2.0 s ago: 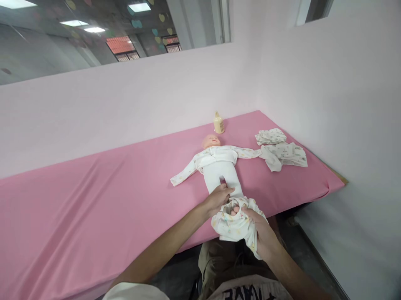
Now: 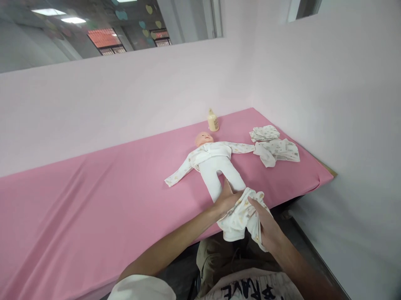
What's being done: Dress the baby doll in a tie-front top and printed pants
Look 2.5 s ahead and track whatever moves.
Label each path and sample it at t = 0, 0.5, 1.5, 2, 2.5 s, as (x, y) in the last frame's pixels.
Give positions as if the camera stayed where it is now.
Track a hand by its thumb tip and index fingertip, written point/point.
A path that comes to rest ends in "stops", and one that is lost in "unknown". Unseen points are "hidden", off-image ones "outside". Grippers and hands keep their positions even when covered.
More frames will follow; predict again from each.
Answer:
white printed baby pants: (243, 217) (248, 214) (251, 213) (247, 214) (240, 207)
left hand: (249, 188)/(238, 179) (253, 214)/(246, 196) (250, 217)/(245, 193) (243, 205)/(243, 193) (231, 188)/(232, 179)
right hand: (246, 197)/(244, 195) (246, 192)/(239, 193) (247, 195)/(243, 193) (248, 201)/(242, 198) (254, 223)/(250, 218)

